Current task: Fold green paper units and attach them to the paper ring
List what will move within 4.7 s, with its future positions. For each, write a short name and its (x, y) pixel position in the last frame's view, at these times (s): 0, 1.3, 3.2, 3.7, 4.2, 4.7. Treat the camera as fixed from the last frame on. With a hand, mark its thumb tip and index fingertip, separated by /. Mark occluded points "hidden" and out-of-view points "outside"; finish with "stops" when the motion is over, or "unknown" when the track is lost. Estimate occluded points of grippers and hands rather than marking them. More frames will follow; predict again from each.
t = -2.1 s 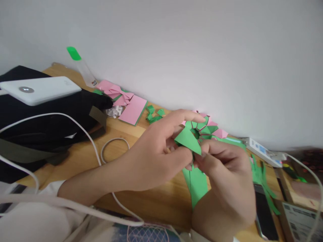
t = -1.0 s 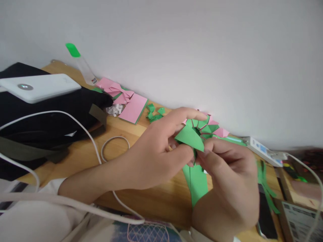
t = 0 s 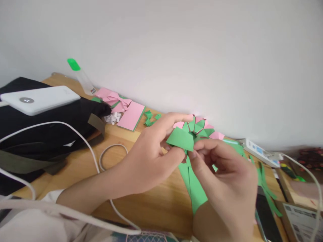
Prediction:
folded green paper unit: (181, 140) (183, 141) (22, 43) (154, 117) (198, 145) (193, 144)
left hand: (178, 147)/(197, 122) (184, 146)/(197, 124) (10, 62)/outside (148, 113)/(157, 87) (189, 125)/(201, 121) (188, 134)/(190, 141)
right hand: (192, 151)/(191, 155) (199, 149)/(192, 157) unknown

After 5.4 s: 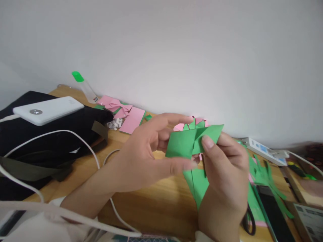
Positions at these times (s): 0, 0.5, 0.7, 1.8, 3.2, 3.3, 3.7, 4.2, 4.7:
folded green paper unit: (193, 142) (201, 136) (200, 135) (200, 131) (205, 137) (206, 137) (209, 139) (212, 139) (202, 141)
left hand: (196, 163)/(198, 125) (184, 142)/(200, 128) (184, 139)/(197, 129) (191, 146)/(217, 135) (196, 147)/(222, 138) (195, 146)/(224, 139) (193, 155)/(216, 141) (203, 159)/(241, 150) (191, 142)/(171, 129)
right hand: (203, 138)/(197, 137) (208, 138)/(204, 152) (204, 140)/(202, 150) (192, 145)/(193, 145) (205, 142)/(207, 152) (203, 144)/(207, 150) (210, 147)/(210, 153) (213, 145)/(213, 153) (205, 142)/(201, 155)

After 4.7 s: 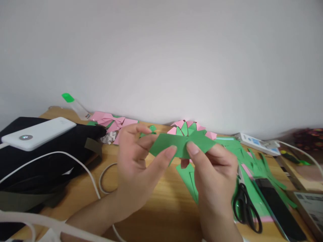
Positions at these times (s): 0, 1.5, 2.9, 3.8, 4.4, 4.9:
folded green paper unit: (182, 145) (176, 150) (173, 154) (172, 152) (173, 149) (172, 156)
left hand: (173, 147)/(152, 138) (166, 146)/(173, 142) (174, 150)/(176, 149) (173, 152)/(174, 146) (170, 148)/(172, 148) (169, 147)/(167, 158)
right hand: (186, 145)/(184, 158) (187, 145)/(187, 138) (182, 143)/(180, 151) (180, 143)/(179, 153) (169, 161)/(176, 169) (169, 164)/(174, 173)

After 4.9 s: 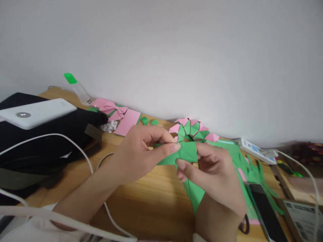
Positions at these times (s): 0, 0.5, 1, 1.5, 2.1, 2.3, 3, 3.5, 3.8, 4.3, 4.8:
folded green paper unit: (179, 153) (181, 153) (181, 154) (183, 154) (176, 138) (176, 139) (193, 144) (184, 154) (182, 146) (184, 136) (181, 138)
left hand: (176, 144)/(174, 155) (181, 146)/(177, 154) (181, 143)/(179, 154) (179, 145)/(176, 149) (175, 139)/(175, 146) (175, 133)/(173, 131) (167, 128)/(180, 123) (181, 149)/(174, 161) (182, 147)/(177, 160) (183, 147)/(182, 152) (179, 141)/(181, 154)
right hand: (175, 160)/(179, 170) (189, 147)/(189, 149) (188, 148)/(188, 150) (191, 146)/(192, 151) (184, 141)/(182, 143) (181, 143)/(183, 156) (194, 153)/(197, 147) (191, 159)/(180, 160) (184, 159)/(181, 156) (185, 145)/(197, 127) (184, 148)/(192, 128)

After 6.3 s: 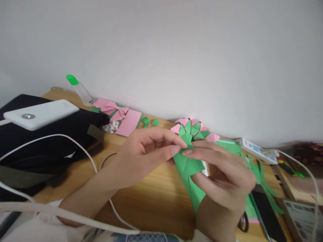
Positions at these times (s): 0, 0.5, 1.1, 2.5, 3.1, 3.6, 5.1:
folded green paper unit: (187, 159) (186, 152) (185, 147) (181, 150) stops
left hand: (180, 147)/(189, 150) (176, 151)/(189, 153) (187, 157)/(181, 140) (179, 148)/(177, 162) (179, 143)/(178, 156) (180, 148)/(174, 158) (181, 149)/(176, 157)
right hand: (193, 163)/(185, 155) (185, 159)/(187, 157) (179, 157)/(191, 140) (187, 148)/(186, 156) (186, 144)/(182, 152) (187, 145)/(182, 152) (188, 153)/(185, 156)

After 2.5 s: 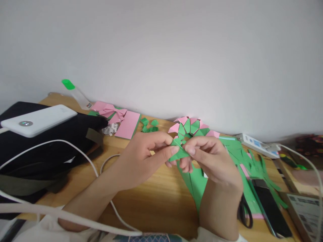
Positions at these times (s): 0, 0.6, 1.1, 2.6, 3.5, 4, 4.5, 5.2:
left hand: (178, 148)/(176, 162) (178, 143)/(177, 156) (178, 148)/(173, 158) (180, 149)/(175, 157) (179, 144)/(179, 157) (179, 145)/(176, 154) (177, 147)/(177, 154) (179, 155)/(194, 144)

